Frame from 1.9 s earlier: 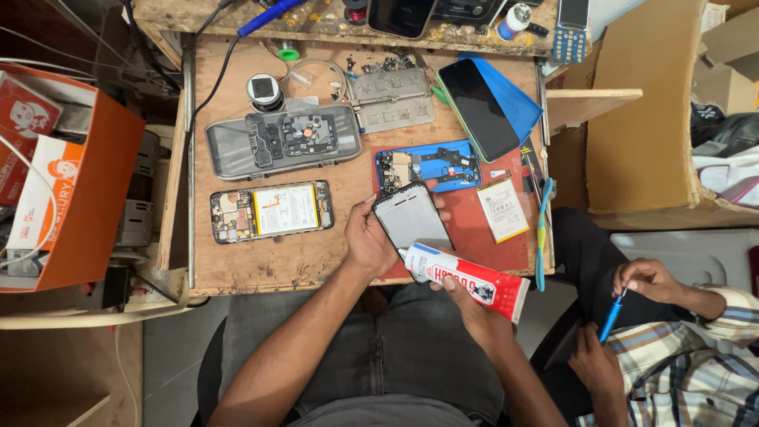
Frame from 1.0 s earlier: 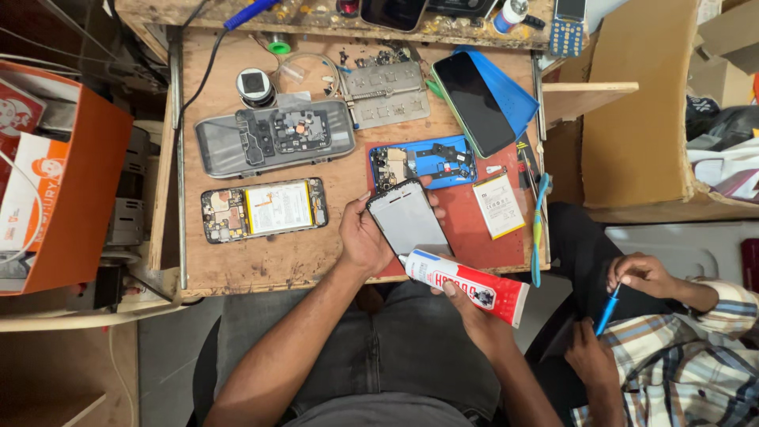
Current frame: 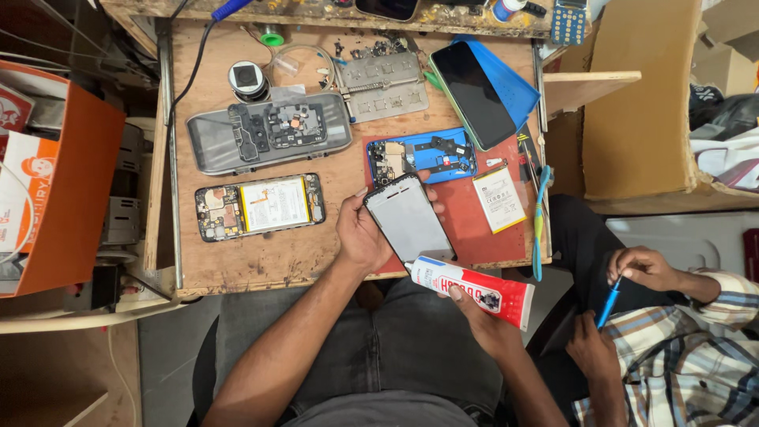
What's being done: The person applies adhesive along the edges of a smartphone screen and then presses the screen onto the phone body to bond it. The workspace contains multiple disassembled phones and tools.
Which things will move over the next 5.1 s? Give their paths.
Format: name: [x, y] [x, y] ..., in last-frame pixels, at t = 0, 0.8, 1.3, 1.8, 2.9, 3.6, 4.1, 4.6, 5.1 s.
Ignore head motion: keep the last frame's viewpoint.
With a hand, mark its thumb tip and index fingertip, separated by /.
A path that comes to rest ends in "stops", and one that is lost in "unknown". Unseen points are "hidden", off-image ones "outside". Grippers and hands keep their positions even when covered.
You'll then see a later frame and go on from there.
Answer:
red and white glue tube: [470, 289] [477, 299] [479, 302] [484, 302] [486, 302] [485, 302] [487, 302] [517, 295] [576, 283]
right hand: [453, 289]/[450, 268] [462, 299]/[457, 291] [463, 301]/[461, 285] [466, 301]/[466, 285] [470, 302]/[467, 286] [471, 301]/[469, 289] [470, 299]/[470, 288] [509, 289]/[487, 277] [595, 296]/[558, 262]

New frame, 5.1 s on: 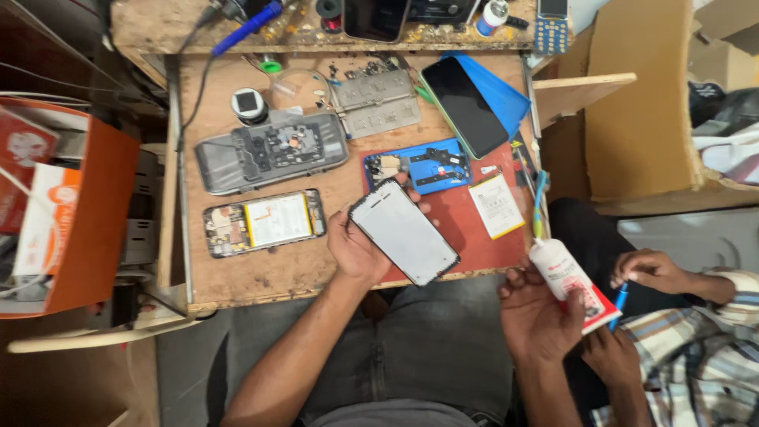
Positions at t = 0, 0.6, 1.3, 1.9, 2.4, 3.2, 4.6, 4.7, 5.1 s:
phone frame with grey plate: [403, 232] [394, 236] [456, 268] [424, 243] [422, 255] [431, 269] stops
red and white glue tube: [570, 282] [511, 250] [561, 205] [642, 198] [519, 295] [519, 328] stops
left hand: [344, 206]/[405, 181] [311, 243]/[360, 183] [354, 216]/[456, 212] [375, 216]/[447, 214] [362, 224]/[437, 211] [376, 245]/[443, 237] stops
right hand: [590, 294]/[552, 262] [474, 265]/[496, 215] [489, 227]/[535, 160] [670, 215]/[607, 170] [497, 287]/[511, 232] [599, 324]/[601, 316] [590, 334]/[591, 326] stops

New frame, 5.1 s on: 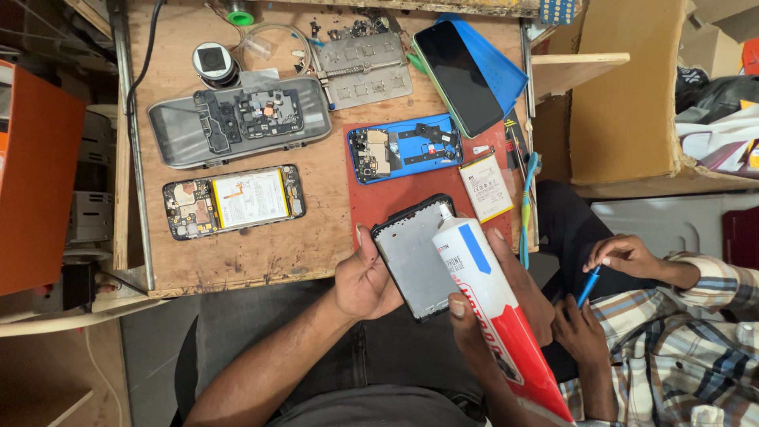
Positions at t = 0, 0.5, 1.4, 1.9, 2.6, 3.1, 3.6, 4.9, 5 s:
phone frame with grey plate: [420, 257] [419, 257] [417, 255] [407, 249] [282, 223] [354, 244] [363, 241] [370, 244] [370, 244]
red and white glue tube: [495, 310] [490, 312] [484, 310] [582, 299] [376, 213] [351, 206] stops
small white glue cap: [480, 149] [480, 149] [480, 149] [480, 149] [480, 149] [480, 149] [457, 219] [451, 220] [450, 220]
left hand: [361, 228]/[436, 224] [359, 230]/[434, 223] [359, 225]/[433, 221] [331, 201]/[441, 196] [159, 189]/[309, 176] [334, 193]/[393, 205] [352, 192]/[399, 209] [365, 202]/[402, 222] [366, 202]/[402, 221]
right hand: [561, 315]/[564, 308] [558, 316]/[560, 304] [555, 316]/[557, 309] [632, 326]/[547, 288] [409, 240]/[388, 195] [482, 156]/[490, 137] [454, 223]/[457, 214] [447, 224]/[451, 214] [446, 224]/[450, 214]

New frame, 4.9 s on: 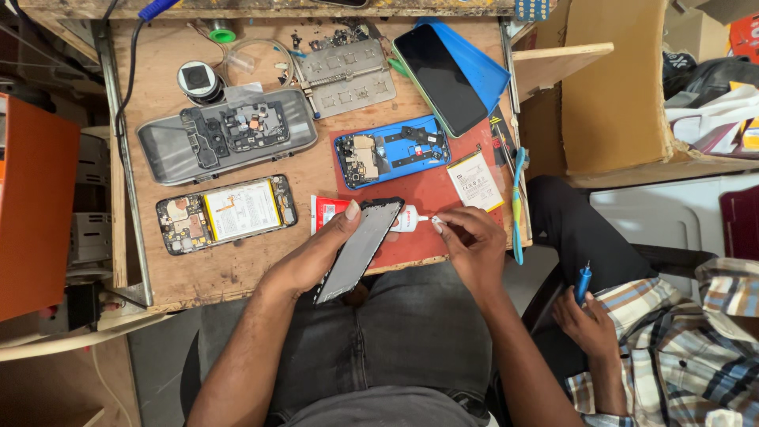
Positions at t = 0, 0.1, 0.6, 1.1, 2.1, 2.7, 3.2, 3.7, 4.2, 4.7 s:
phone frame with grey plate: [359, 249] [360, 249] [359, 250] [359, 250] [356, 251] [335, 255] [319, 256] [319, 234] [342, 239] [375, 249]
red and white glue tube: [340, 213] [340, 213] [340, 213] [340, 213] [393, 224] [384, 228] [399, 190] [342, 76] [341, 85] [341, 85]
small white glue cap: [436, 221] [435, 221] [434, 221] [425, 225] [423, 227] [419, 233] [457, 202] [405, 98] [400, 121] [400, 121]
left hand: [351, 208]/[391, 226] [352, 208]/[391, 224] [352, 207]/[390, 222] [353, 207]/[393, 220] [332, 192]/[393, 203] [277, 190]/[372, 209] [256, 198]/[354, 222] [250, 189]/[345, 194] [256, 205]/[361, 194] [279, 192]/[309, 166]
right hand: [437, 224]/[441, 214] [436, 225]/[440, 214] [439, 223]/[439, 215] [429, 227]/[432, 212] [428, 232]/[427, 226] [421, 238]/[420, 229] [452, 208]/[452, 201] [408, 106]/[400, 87] [368, 266]/[364, 247] [380, 282]/[377, 264]

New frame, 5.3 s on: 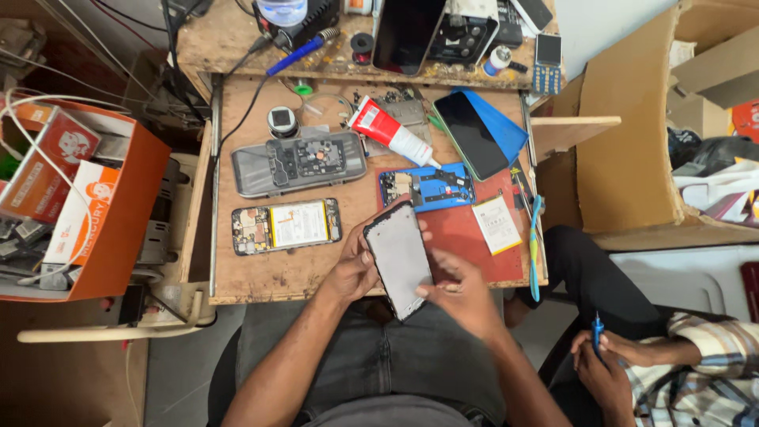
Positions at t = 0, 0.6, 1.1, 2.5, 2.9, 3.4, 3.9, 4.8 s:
phone frame with grey plate: [398, 260] [393, 243] [391, 242] [384, 240] [381, 241] [363, 238] [363, 238] [403, 249]
phone screen with flex cable: hidden hidden hidden [551, 187] [511, 238] [450, 256] [444, 256] [439, 248]
left hand: [369, 257]/[406, 205] [379, 242]/[379, 192] [377, 237]/[378, 192] [359, 232]/[375, 196] [350, 243]/[369, 191] [336, 239]/[352, 187] [340, 242]/[352, 187] [397, 262]/[391, 200]
right hand: [423, 288]/[427, 257] outside unknown

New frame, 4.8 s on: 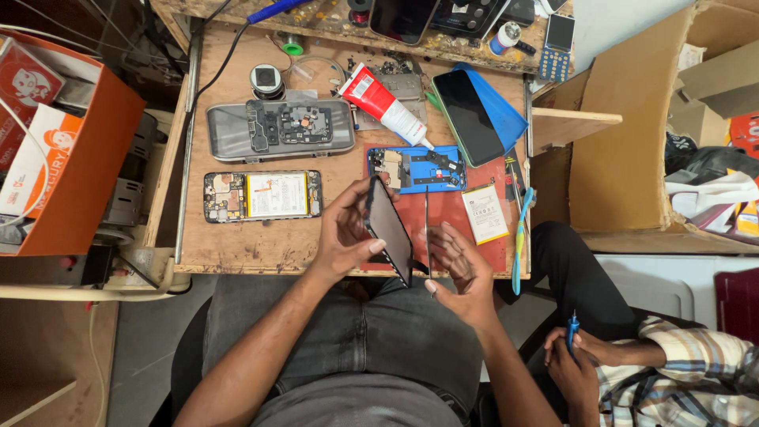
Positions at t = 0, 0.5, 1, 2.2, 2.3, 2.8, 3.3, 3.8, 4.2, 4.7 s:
phone frame with grey plate: [389, 230] [403, 239] [404, 243] [428, 231] [426, 231] [412, 241] [408, 242] [406, 242] [405, 242] [422, 258]
phone screen with flex cable: [427, 232] [438, 236] [430, 237] [445, 232] [442, 233] [418, 240] [415, 240] [414, 239] [413, 239] [424, 257]
left hand: [382, 243]/[382, 177] [398, 258]/[399, 187] [402, 260]/[401, 190] [446, 222]/[418, 177] [440, 223]/[418, 177] [413, 234]/[416, 189] [410, 241]/[416, 193] [409, 241]/[419, 193] [409, 244]/[421, 193] [405, 256]/[442, 213]
right hand: [428, 281]/[444, 223] [430, 279]/[445, 226] [423, 286]/[439, 234] [441, 269]/[432, 236] [437, 270]/[433, 234] [419, 284]/[428, 243] [412, 288]/[423, 247] [410, 289]/[420, 249] [409, 290]/[418, 249] [434, 273]/[445, 239]

